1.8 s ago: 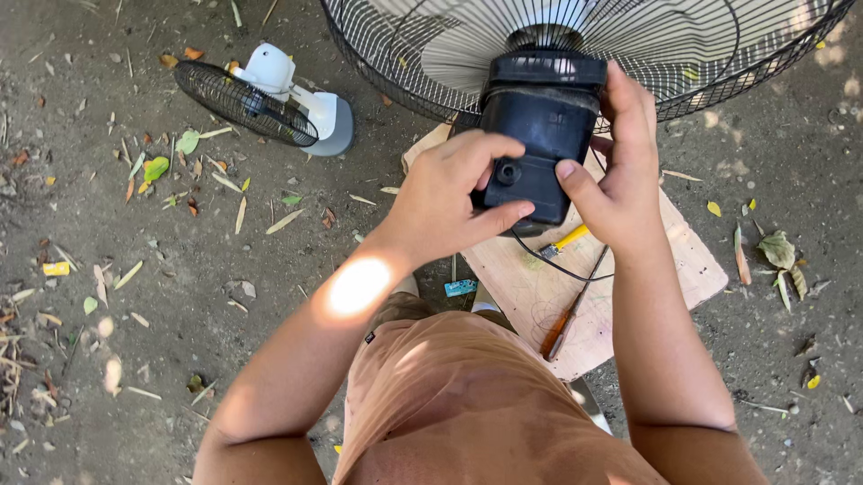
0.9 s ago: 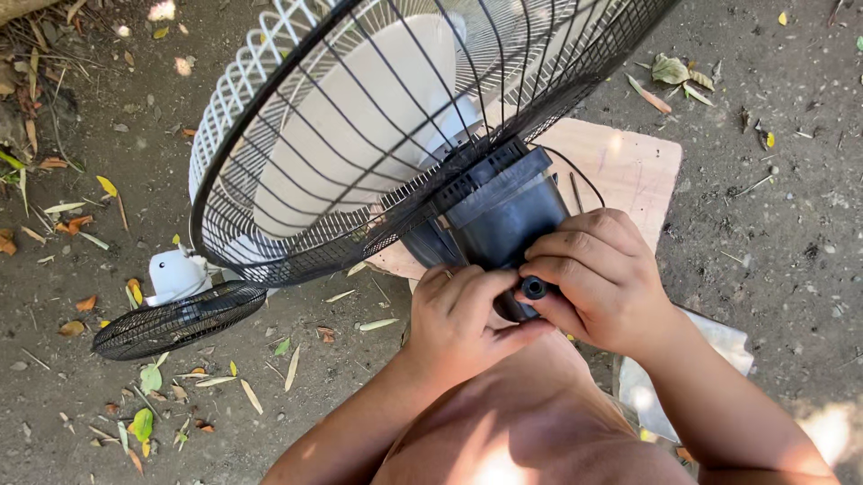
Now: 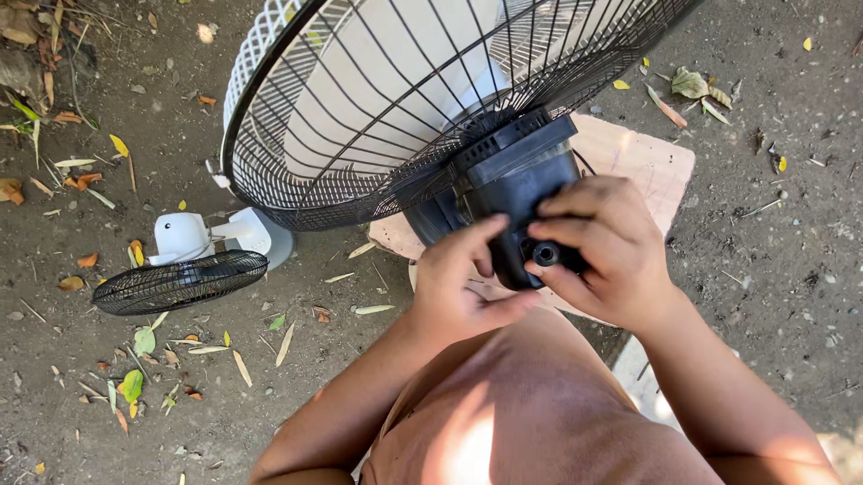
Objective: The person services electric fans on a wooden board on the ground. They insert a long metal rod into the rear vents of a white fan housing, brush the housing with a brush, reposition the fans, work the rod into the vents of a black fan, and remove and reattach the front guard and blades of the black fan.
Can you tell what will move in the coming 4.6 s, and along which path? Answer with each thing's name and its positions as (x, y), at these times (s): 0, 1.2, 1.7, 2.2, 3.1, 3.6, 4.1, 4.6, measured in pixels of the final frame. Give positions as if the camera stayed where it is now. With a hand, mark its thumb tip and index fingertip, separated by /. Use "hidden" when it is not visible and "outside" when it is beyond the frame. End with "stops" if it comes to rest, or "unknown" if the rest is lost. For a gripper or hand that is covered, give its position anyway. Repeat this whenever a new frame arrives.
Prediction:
large black electric fan: (496, 137) (489, 130) (485, 118) (471, 134) (506, 141) (496, 129) (505, 145) (482, 154)
white front fan guard: (259, 54) (259, 54) (259, 54) (255, 17) (413, 167) (406, 139) (459, 206) (422, 218)
left hand: (531, 293)/(494, 220) (526, 238)/(454, 158) (387, 225)/(368, 207) (319, 210)/(271, 108) (462, 348)/(417, 284) (440, 336)/(414, 269) (483, 350)/(473, 290) (473, 319)/(455, 284)
right hand: (533, 266)/(554, 217) (595, 205)/(549, 151) (606, 180)/(568, 169) (455, 204)/(471, 175) (496, 169)/(490, 142) (495, 123)/(503, 113) (482, 127)/(482, 108) (481, 139)/(482, 111)

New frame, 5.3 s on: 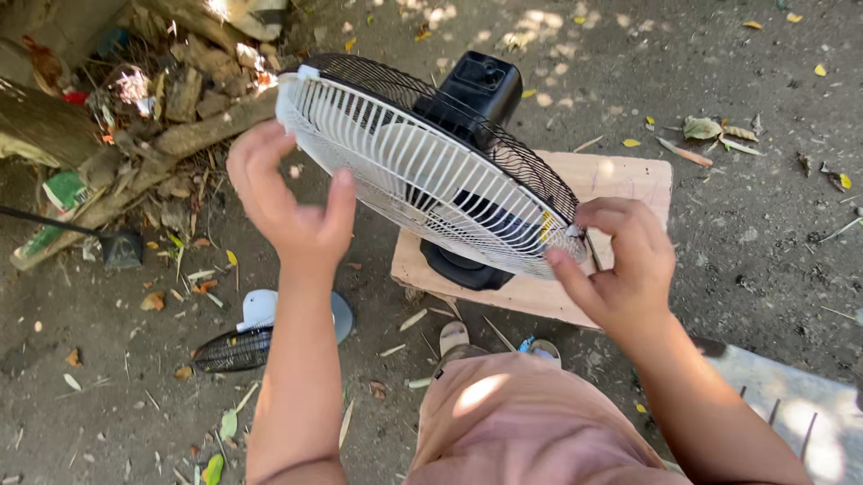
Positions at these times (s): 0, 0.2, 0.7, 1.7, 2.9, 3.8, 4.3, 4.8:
large black electric fan: (452, 155) (455, 154) (478, 158) (519, 163) (487, 161) (506, 161) (502, 160) (485, 180)
white front fan guard: (425, 182) (429, 175) (457, 177) (500, 174) (449, 169) (461, 175) (475, 155) (464, 192)
left hand: (346, 170)/(297, 144) (344, 113)/(292, 41) (410, 133)/(381, 63) (371, 150)/(371, 133) (334, 156)/(359, 132) (335, 147)/(358, 130) (345, 156)/(373, 152) (338, 172)/(362, 156)
right hand: (553, 250)/(585, 222) (583, 223)/(602, 214) (687, 206)/(679, 203) (715, 262)/(704, 217) (695, 226)/(691, 226) (678, 241)/(683, 221) (646, 264)/(618, 232) (631, 284)/(610, 247)

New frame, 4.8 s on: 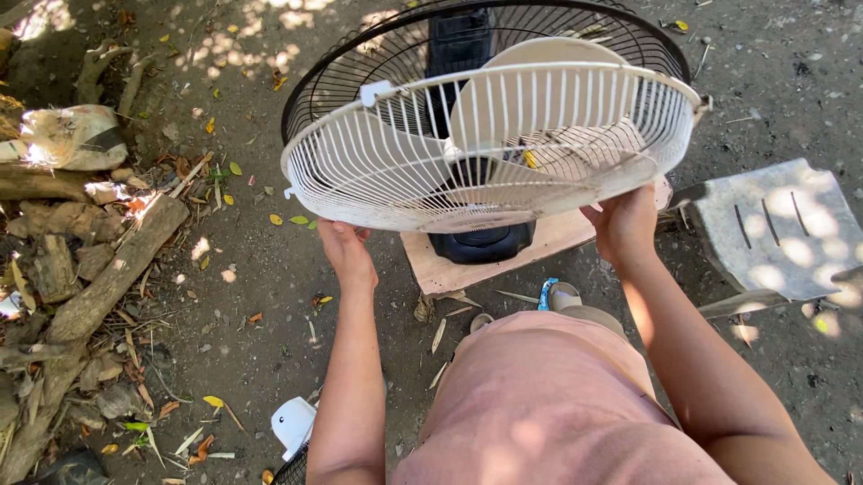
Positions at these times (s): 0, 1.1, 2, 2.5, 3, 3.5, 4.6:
white front fan guard: (488, 151) (644, 327) (837, 254) (803, 235) (806, 226) (797, 228) (797, 228)
left hand: (331, 217)/(334, 195) (493, 318)/(467, 276) (664, 288)/(653, 263) (699, 296)/(686, 278) (648, 288)/(632, 272) (489, 191)/(440, 173) (509, 251)/(508, 242)
right hand: (654, 155)/(608, 141) (837, 282)/(741, 265) (855, 339)/outside (793, 307)/(822, 308) (789, 284)/(820, 294) (656, 230)/(652, 212) (571, 246)/(556, 227)

